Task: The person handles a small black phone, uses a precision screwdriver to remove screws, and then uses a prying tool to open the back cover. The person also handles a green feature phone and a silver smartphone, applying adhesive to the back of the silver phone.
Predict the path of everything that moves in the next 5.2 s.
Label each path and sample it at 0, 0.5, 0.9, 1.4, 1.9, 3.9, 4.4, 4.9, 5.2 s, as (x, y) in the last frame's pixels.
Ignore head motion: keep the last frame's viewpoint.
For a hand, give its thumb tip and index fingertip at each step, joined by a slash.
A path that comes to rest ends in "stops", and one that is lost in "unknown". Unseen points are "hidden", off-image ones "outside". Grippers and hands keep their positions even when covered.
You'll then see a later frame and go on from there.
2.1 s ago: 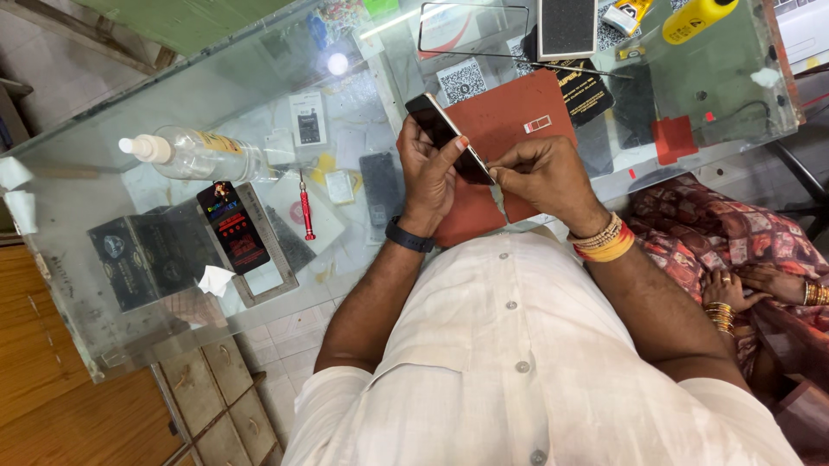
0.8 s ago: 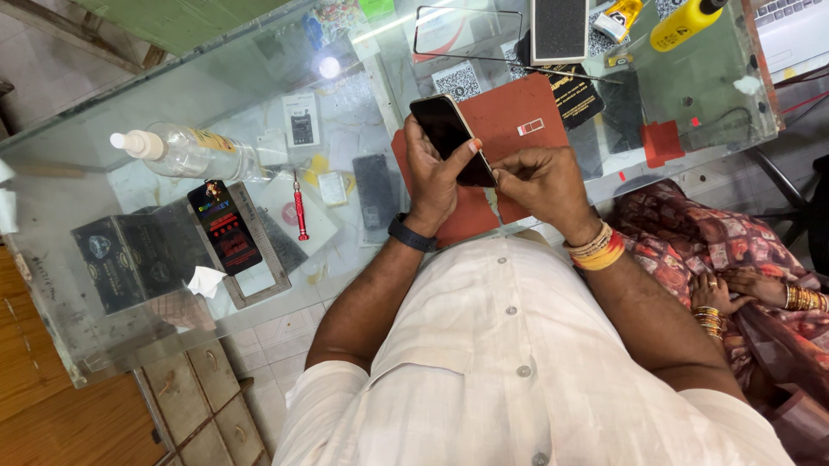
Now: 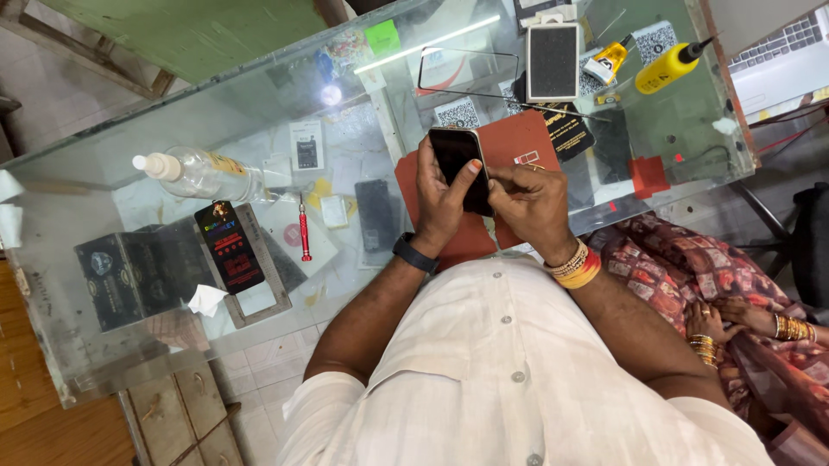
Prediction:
silver-backed smartphone with black screen: (461, 170) (463, 172) (470, 174) (475, 182) (479, 185) (423, 187) (416, 175) (430, 193) (439, 185)
left hand: (475, 162)/(452, 131) (476, 165)/(454, 133) (487, 169)/(464, 131) (497, 185)/(471, 137) (501, 189)/(474, 142) (379, 165)/(432, 139) (378, 168)/(401, 144) (403, 176)/(420, 147) (405, 152)/(430, 137)
right hand: (493, 181)/(491, 169) (491, 181)/(493, 181) (497, 173)/(499, 168) (505, 167)/(502, 160) (512, 167)/(507, 163) (601, 465)/(675, 439) (486, 201)/(483, 173) (496, 196)/(493, 172) (660, 94)/(749, 64)

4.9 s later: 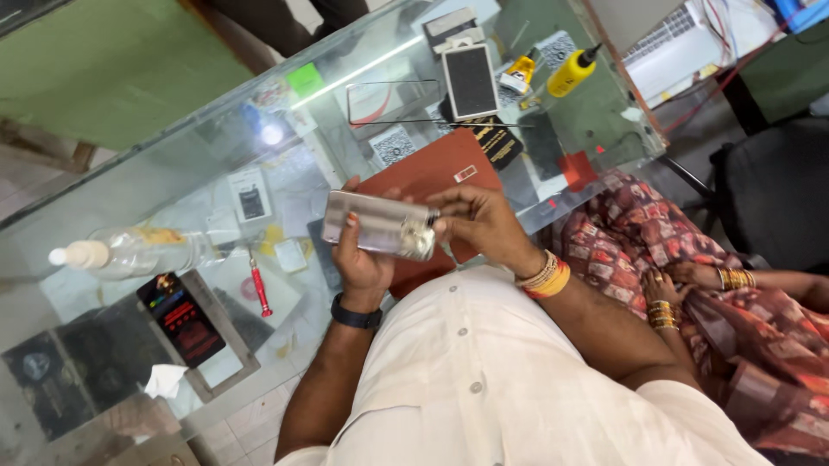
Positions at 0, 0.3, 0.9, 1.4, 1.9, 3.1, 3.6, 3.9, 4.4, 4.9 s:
silver-backed smartphone with black screen: (381, 225) (389, 214) (401, 198) (400, 199) (396, 204) stops
yellow squeeze bottle with black nozzle: (573, 73) (573, 73) (572, 70) (478, 195) (459, 210) (455, 207) (454, 205) (453, 205) (449, 196) (460, 211)
left hand: (350, 215)/(362, 182) (349, 189)/(371, 169) (354, 173)/(381, 161) (348, 176)/(367, 166) (355, 178)/(368, 174) (363, 172)/(371, 169) stops
right hand: (445, 215)/(437, 193) (571, 97)/(637, 62) (548, 66)/(577, 36) (472, 210)/(478, 174) (449, 224)/(453, 187) (444, 219)/(443, 181) (443, 218)/(442, 180) (442, 218)/(438, 180) (442, 210)/(429, 178) (462, 225)/(439, 195)

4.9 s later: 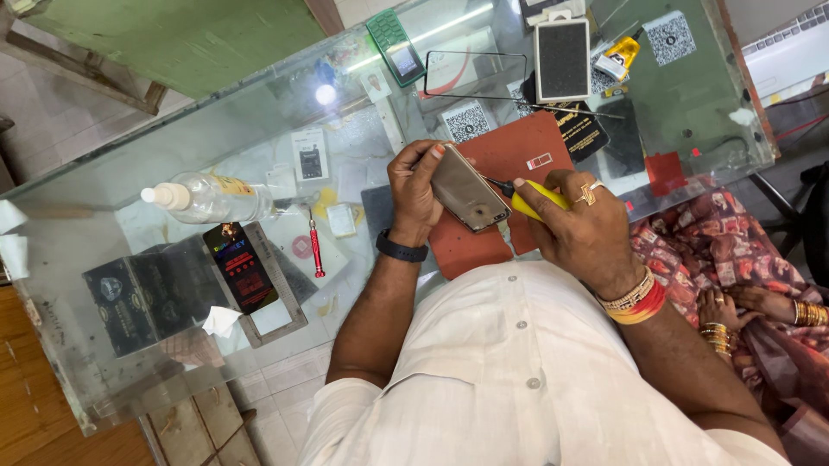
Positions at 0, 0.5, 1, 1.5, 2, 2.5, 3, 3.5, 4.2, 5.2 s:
silver-backed smartphone with black screen: (468, 189) (466, 188) (464, 190) (462, 190) (457, 188) (462, 186) (485, 187) (491, 209) (487, 211) (480, 220)
yellow squeeze bottle with black nozzle: (535, 201) (544, 214) (551, 223) (559, 234) (563, 228) (538, 193) (572, 161) (580, 179) (578, 179) (568, 182)
left hand: (437, 150)/(444, 145) (435, 150)/(441, 148) (429, 151)/(435, 149) (425, 150)/(430, 149) (413, 156)/(422, 153) (432, 159)/(437, 146) (496, 164)/(494, 147) (509, 195)/(505, 188) (507, 195)/(502, 189) (500, 197)/(502, 188)
right hand: (533, 215)/(516, 181) (538, 227)/(524, 195) (542, 233)/(530, 209) (551, 242)/(541, 219) (550, 238)/(545, 208) (518, 211)/(519, 170) (549, 180)/(559, 131) (560, 199)/(565, 158) (560, 198)/(561, 160) (562, 192)/(545, 166)

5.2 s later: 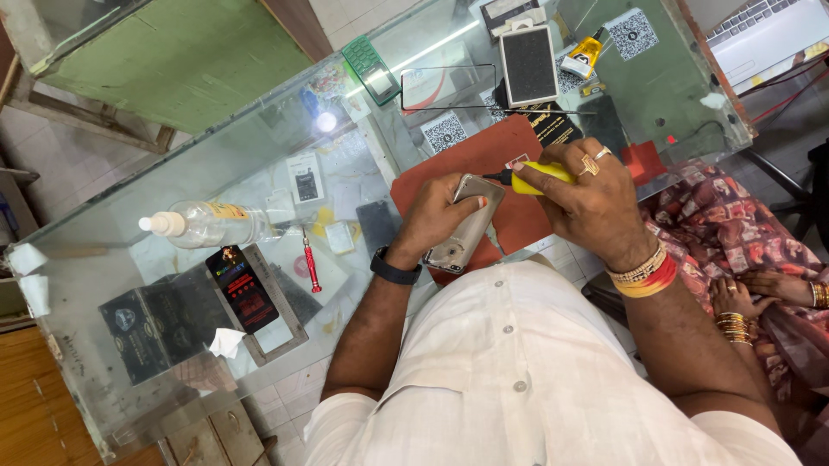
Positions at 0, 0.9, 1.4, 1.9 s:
yellow squeeze bottle with black nozzle: (539, 179) (543, 196) (547, 201) (546, 206)
left hand: (482, 199)/(484, 191) (474, 210)/(480, 202) (476, 213)/(480, 207) (472, 214)/(479, 209)
right hand: (536, 189)/(514, 165) (541, 213)/(525, 186) (543, 216)/(530, 192) (543, 221)/(530, 197)

